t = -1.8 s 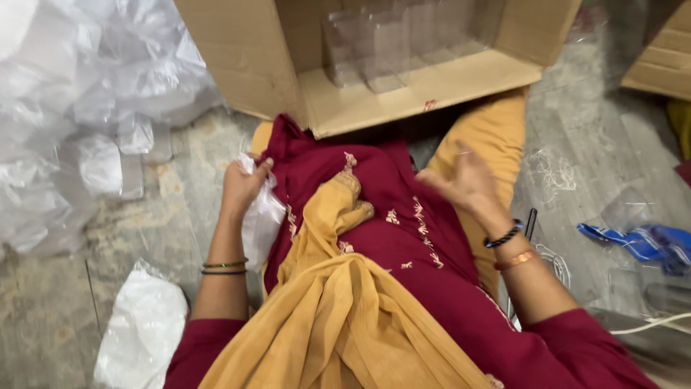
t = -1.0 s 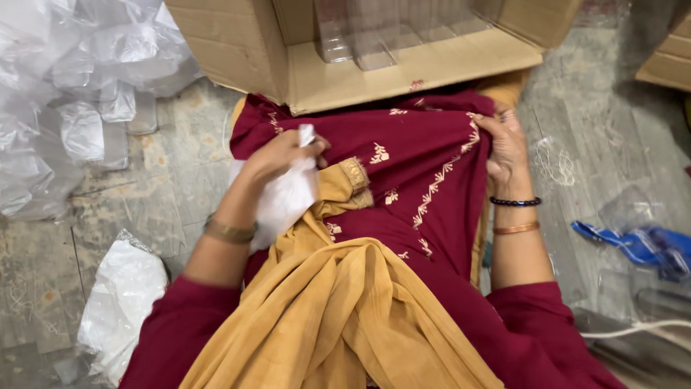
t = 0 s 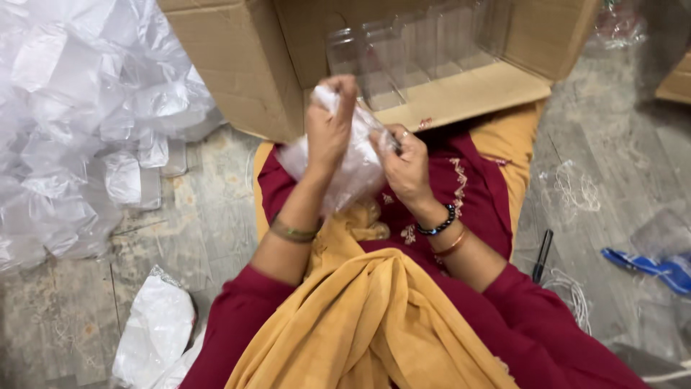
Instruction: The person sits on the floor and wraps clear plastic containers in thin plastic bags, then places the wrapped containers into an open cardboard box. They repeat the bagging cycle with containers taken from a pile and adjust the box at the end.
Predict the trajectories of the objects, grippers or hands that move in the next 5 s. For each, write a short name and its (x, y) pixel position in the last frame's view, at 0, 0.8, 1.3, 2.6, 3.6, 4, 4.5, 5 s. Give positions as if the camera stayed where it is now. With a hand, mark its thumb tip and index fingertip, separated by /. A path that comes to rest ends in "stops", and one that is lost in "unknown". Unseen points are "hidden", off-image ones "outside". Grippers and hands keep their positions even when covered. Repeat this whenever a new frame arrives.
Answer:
bunch of thin plastic bags: (348, 157) (365, 170) (365, 180) (312, 223) (274, 183) (355, 168) (339, 181) (340, 182)
clear plastic container: (383, 70) (383, 70) (383, 70) (305, 182) (179, 187) stops
clear plastic container: hidden (490, 17) (490, 17) (490, 17) (490, 17) (490, 17) (491, 25) (499, 29)
left hand: (357, 88)/(355, 84) (379, 121)/(374, 138) (375, 131)/(368, 152) (286, 158)/(294, 155) (263, 146)/(262, 133) (356, 110)/(356, 117) (341, 116)/(331, 140) (334, 130)/(330, 150)
right hand: (372, 135)/(369, 129) (409, 120)/(406, 119) (405, 130)/(404, 133) (329, 150)/(330, 154) (339, 142)/(341, 127) (377, 147)/(376, 143) (481, 57)/outside (483, 56)/outside

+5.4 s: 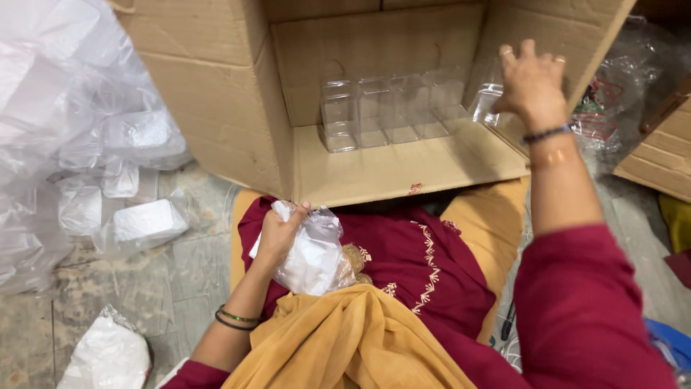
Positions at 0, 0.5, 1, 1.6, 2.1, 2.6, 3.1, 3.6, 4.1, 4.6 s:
bunch of thin plastic bags: (311, 254) (323, 213) (321, 221) (324, 218) (327, 218) (328, 217) (329, 217) (327, 221) (331, 216) (334, 225)
clear plastic container: (491, 97) (372, 129) (356, 138) stops
clear plastic container: (448, 95) (459, 94) (468, 93) (419, 113) (389, 133) stops
clear plastic container: hidden hidden (432, 109) (433, 108) (434, 108) (445, 104) (429, 118) (434, 128) stops
clear plastic container: hidden hidden hidden hidden hidden hidden hidden (436, 82) (516, 65) (421, 137)
left hand: (306, 204)/(301, 221) (345, 159)/(334, 158) (345, 168)/(335, 157) (349, 167)/(344, 159) (351, 167)/(348, 152) (347, 168)/(337, 151) (345, 167)/(338, 148) (342, 170)/(322, 135) (347, 164)/(330, 128) (330, 150)/(334, 145)
right hand: (491, 115)/(501, 45) (386, 117)/(389, 72) (457, 89)/(448, 60) (437, 131)/(436, 75) (433, 92)/(444, 68) (435, 109)/(457, 76) (428, 102)/(449, 82) (414, 71)/(436, 59) (520, 60)/(551, 42) (384, 127)/(410, 102)

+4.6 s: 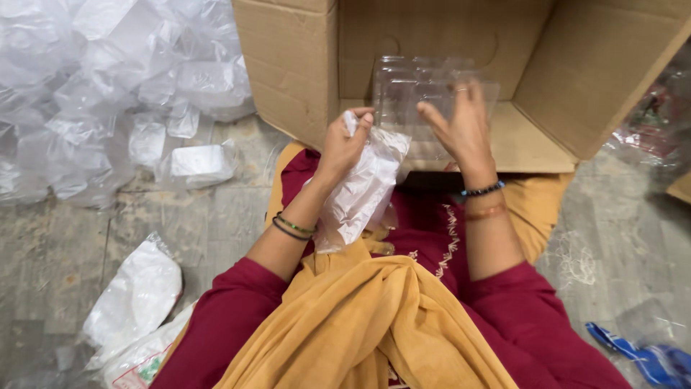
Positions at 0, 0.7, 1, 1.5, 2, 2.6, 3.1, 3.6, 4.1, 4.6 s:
bunch of thin plastic bags: (362, 189) (356, 206) (347, 225) (401, 158) (301, 242) (234, 224) (259, 174) (338, 189) (354, 202) (349, 218)
clear plastic container: (459, 113) (437, 124) (437, 124) (435, 111) (319, 196) (216, 159) (160, 135) stops
left hand: (369, 117)/(374, 115) (368, 153)/(355, 174) (367, 171)/(378, 182) (414, 103)/(422, 89) (302, 185)/(315, 183) (187, 161)/(213, 166) (214, 130)/(226, 124) (337, 148)/(341, 154) (366, 158)/(359, 150) (359, 169)/(361, 175)
right hand: (424, 100)/(453, 79) (404, 155)/(394, 159) (415, 157)/(411, 167) (453, 85)/(456, 96) (337, 188)/(337, 202) (318, 179)/(324, 175) (275, 208)/(278, 140) (340, 192)/(351, 159) (392, 152)/(389, 161) (410, 152)/(409, 158)

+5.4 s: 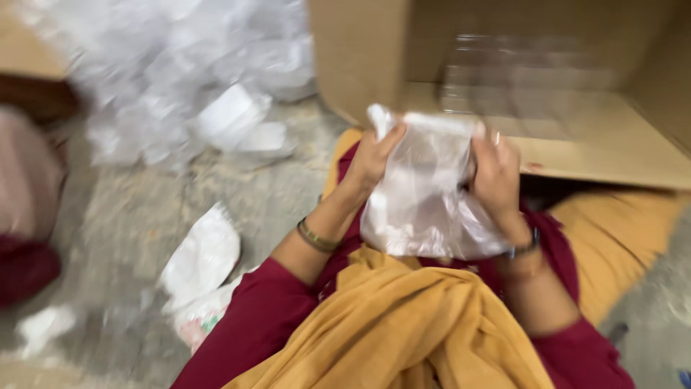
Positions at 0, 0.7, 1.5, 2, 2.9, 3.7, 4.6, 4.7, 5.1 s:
bunch of thin plastic bags: (399, 200) (287, 227) (346, 167) (407, 194) (419, 204) (423, 209) (389, 196) (438, 155) (451, 142)
clear plastic container: (437, 151) (310, 163) (205, 72) stops
clear plastic container: (515, 103) (515, 103) (515, 103) (515, 103) (515, 103) (515, 103) (515, 103) (510, 99) (500, 93)
left hand: (400, 126)/(408, 123) (271, 155)/(291, 149) (331, 120)/(338, 105) (407, 148)/(396, 142) (440, 156)/(437, 158) (441, 150)/(423, 169) (420, 133)/(430, 135) (474, 91)/(478, 88) (485, 72)/(489, 77)
right hand: (478, 138)/(465, 155) (352, 154)/(357, 149) (364, 141)/(364, 137) (439, 139)/(430, 147) (489, 145)/(470, 153) (468, 152)/(462, 159) (512, 163)/(507, 149) (538, 97)/(539, 90) (539, 62)/(526, 77)

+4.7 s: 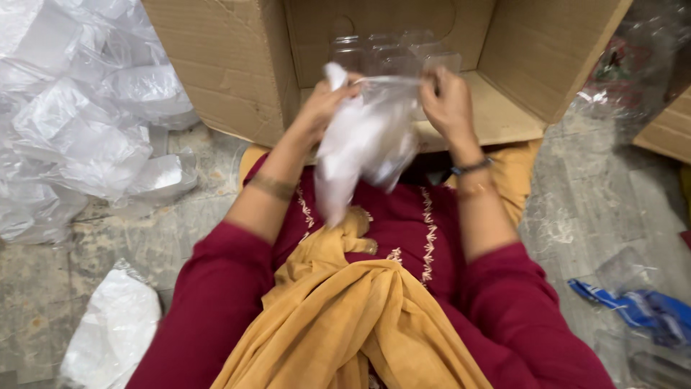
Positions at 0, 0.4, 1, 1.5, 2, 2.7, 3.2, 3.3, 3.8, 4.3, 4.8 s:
bunch of thin plastic bags: (345, 151) (356, 137) (269, 269) (141, 163) (247, 178) (309, 202) (317, 172) (335, 157) (386, 143) (272, 258) (240, 217)
clear plastic container: (392, 87) (383, 84) (304, 199) (86, 91) hidden hidden hidden hidden hidden hidden hidden
clear plastic container: (435, 84) (435, 84) (435, 84) (435, 84) (435, 84) (435, 84) (435, 84) (431, 82) (413, 77) (284, 206) (212, 131)
left hand: (360, 86)/(364, 83) (367, 68)/(372, 72) (268, 190)/(295, 194) (57, 93)/(73, 101) (198, 127)/(210, 118) (312, 138)/(310, 153) (341, 124)/(352, 133) (374, 91)/(380, 99) (405, 80)/(407, 86) (275, 189)/(294, 192) (179, 144)/(207, 137)
right hand: (414, 83)/(414, 77) (406, 52)/(400, 67) (302, 180)/(298, 184) (283, 180)/(284, 174) (259, 157)/(259, 136) (339, 137)/(342, 143) (417, 131)/(414, 120) (430, 106)/(432, 93) (443, 56)/(430, 71) (301, 176)/(292, 186) (280, 172)/(285, 173)

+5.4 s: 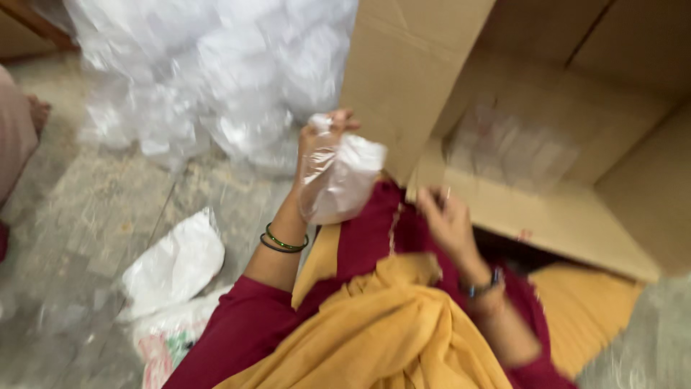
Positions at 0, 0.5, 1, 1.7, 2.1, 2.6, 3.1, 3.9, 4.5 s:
bunch of thin plastic bags: (340, 175) (381, 205) (397, 240) (403, 252) (444, 174) (445, 190) (334, 264) (323, 106) (378, 212)
clear plastic container: (469, 145) (469, 145) (469, 145) (469, 145) (477, 146) (486, 148) (365, 219) hidden hidden
left hand: (344, 128)/(345, 129) (401, 151)/(395, 139) (422, 192)/(404, 188) (431, 201)/(427, 216) (466, 94)/(465, 94) (488, 117)/(490, 119) (361, 196)/(367, 200) (298, 23)/(304, 51) (397, 161)/(395, 153)
right hand: (422, 195)/(418, 197) (403, 215)/(434, 176) (449, 192)/(444, 192) (485, 208)/(483, 216) (501, 118)/(501, 121) (516, 115)/(509, 120) (389, 209)/(383, 212) (396, 201)/(398, 193) (417, 166)/(414, 164)

